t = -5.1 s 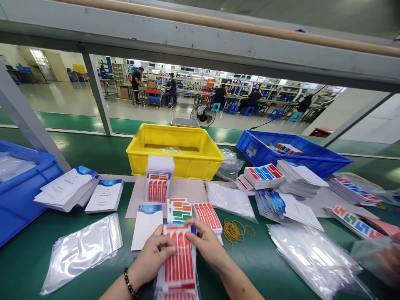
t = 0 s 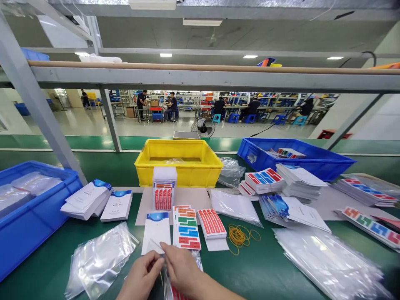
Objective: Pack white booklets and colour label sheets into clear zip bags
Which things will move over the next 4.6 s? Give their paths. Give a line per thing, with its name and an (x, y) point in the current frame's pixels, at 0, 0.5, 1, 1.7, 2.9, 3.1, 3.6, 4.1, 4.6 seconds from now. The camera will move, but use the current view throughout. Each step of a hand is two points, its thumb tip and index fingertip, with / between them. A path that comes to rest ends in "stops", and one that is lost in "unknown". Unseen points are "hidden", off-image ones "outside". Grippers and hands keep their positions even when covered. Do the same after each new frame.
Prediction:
clear zip bag: (157, 267) (159, 265) (160, 263) (151, 285) hidden hidden hidden hidden hidden
white booklet with blue top: (156, 232) (156, 232) (156, 232) (154, 234) (159, 259) (181, 259) (182, 259) (178, 254) (166, 253)
multicolour label sheet: (188, 228) (188, 228) (188, 228) (188, 228) (188, 228) (187, 227) (186, 227) (185, 224) (187, 237)

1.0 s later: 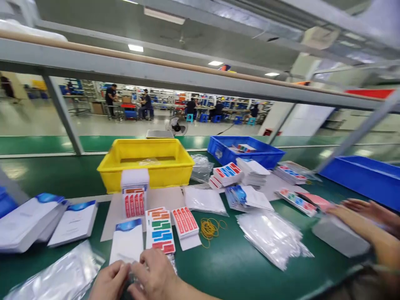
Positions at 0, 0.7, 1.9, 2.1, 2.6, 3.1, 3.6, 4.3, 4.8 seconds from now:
clear zip bag: (128, 283) outside hidden hidden hidden hidden hidden hidden hidden
white booklet with blue top: (127, 242) (122, 250) (123, 284) (149, 276) (152, 274) (148, 268) (135, 271) hidden hidden
multicolour label sheet: (161, 231) (161, 231) (161, 231) (160, 232) (160, 231) (159, 229) (159, 245) (142, 267) (142, 268)
left hand: (133, 260)/(121, 286) outside (116, 284)/(129, 278) (143, 279)/(154, 278) (147, 279)/(155, 280) (145, 276)/(152, 275) (140, 242)/(151, 251) (147, 246)/(150, 254) (144, 243)/(148, 249)
right hand: (134, 280)/(135, 268) (130, 271)/(124, 260) (166, 219)/(164, 216) (166, 219)/(166, 215) (166, 220)/(165, 216) (166, 219)/(163, 216) (165, 217)/(167, 224) (179, 227)/(184, 227) (188, 225)/(184, 225)

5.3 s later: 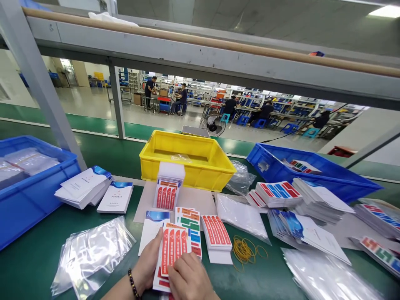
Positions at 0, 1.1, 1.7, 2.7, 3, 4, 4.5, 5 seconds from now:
clear zip bag: hidden hidden (183, 293) (179, 287) (179, 290) outside stops
multicolour label sheet: (166, 265) (179, 263) (198, 232) hidden hidden hidden hidden hidden
red label sheet: (174, 250) (177, 264) (192, 237) (178, 292) (179, 296) outside stops
left hand: (166, 227)/(178, 239) (181, 251)/(185, 251) (178, 262)/(181, 269) (182, 252)/(173, 258) (183, 258)/(176, 262) unknown
right hand: (171, 272)/(167, 275) (192, 241)/(188, 230) (203, 229)/(202, 223) (189, 261)/(183, 246) (188, 261)/(189, 265) (189, 250)/(186, 254) stops

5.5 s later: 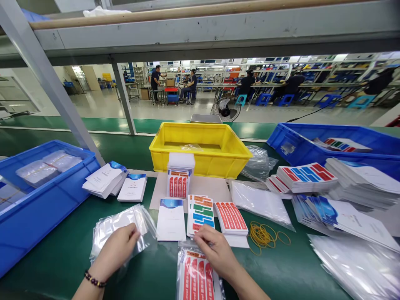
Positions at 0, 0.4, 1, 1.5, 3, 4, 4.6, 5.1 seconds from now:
clear zip bag: (125, 233) (178, 242) (186, 253) (184, 252) hidden hidden hidden hidden
white booklet with blue top: (171, 219) (171, 219) (171, 219) (171, 219) (195, 247) (185, 243) hidden hidden
multicolour label sheet: (202, 215) (202, 215) (202, 215) (202, 215) (201, 210) (196, 249) (194, 246) (192, 243)
red label sheet: (231, 217) (231, 217) (231, 217) (231, 217) (231, 217) (231, 217) (226, 212) (202, 222)
left hand: (139, 231)/(136, 242) (193, 231)/(187, 244) (193, 235)/(186, 246) (185, 226)/(183, 237) (188, 242)/(197, 233) (189, 222)/(197, 231) (191, 223)/(196, 233) (185, 218)/(195, 226)
right hand: (195, 236)/(193, 242) (198, 239)/(188, 229) (195, 235)/(197, 249) (196, 240)/(188, 237) (208, 205)/(205, 204) (210, 214)/(211, 220) (226, 218)/(229, 222) (210, 234)/(202, 230)

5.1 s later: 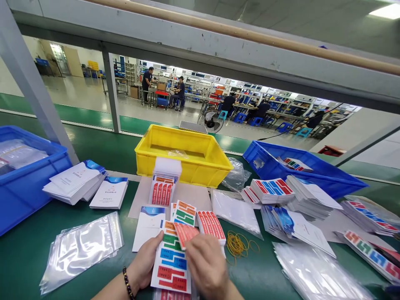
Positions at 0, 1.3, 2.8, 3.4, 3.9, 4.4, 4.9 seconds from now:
multicolour label sheet: (173, 258) (197, 221) hidden hidden hidden hidden hidden
red label sheet: (187, 236) (191, 227) (176, 287) (175, 289) (177, 293) stops
clear zip bag: hidden (86, 248) (86, 248) (86, 248) (89, 248) (138, 254) (170, 269)
left hand: (168, 230)/(178, 239) (177, 265)/(180, 277) (176, 251)/(171, 252) (177, 259)/(174, 265) (118, 234)/(110, 247) (135, 254)/(130, 269) (178, 237)/(175, 251)
right hand: (194, 249)/(186, 245) (206, 221)/(207, 217) (185, 257)/(180, 249) (179, 262)/(180, 268) (186, 247)/(181, 245) (174, 256)/(167, 253) (179, 252)/(170, 238)

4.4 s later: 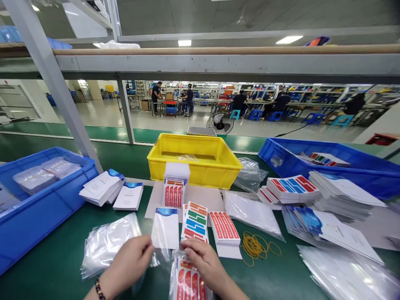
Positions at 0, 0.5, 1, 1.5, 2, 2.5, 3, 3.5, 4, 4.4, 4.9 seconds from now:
clear zip bag: (153, 243) (181, 257) (184, 252) (191, 254) (188, 259) (189, 264) (184, 265) (183, 263) (181, 261) (193, 264) (209, 269)
white booklet with blue top: (166, 227) (166, 227) (166, 227) (166, 227) (166, 227) (166, 227) (164, 224) (163, 229) (164, 222) (181, 250) (187, 256)
multicolour label sheet: (196, 223) (196, 223) (196, 223) (196, 223) (196, 223) (196, 223) (196, 223) (196, 223) (196, 223) (196, 223) (202, 210)
left hand: (152, 245)/(149, 258) (189, 233)/(187, 246) (190, 239)/(184, 250) (189, 249)/(181, 256) (181, 246)/(189, 248) (186, 286)/(183, 294) (196, 290)/outside unknown
right hand: (185, 249)/(180, 247) (191, 247)/(182, 235) (188, 245)/(187, 252) (197, 236)/(196, 247) (193, 253)/(189, 260) (173, 236)/(172, 230) (166, 238)/(167, 239) (162, 252)/(164, 247) (173, 223)/(169, 224) (195, 245)/(188, 249) (215, 199)/(213, 205)

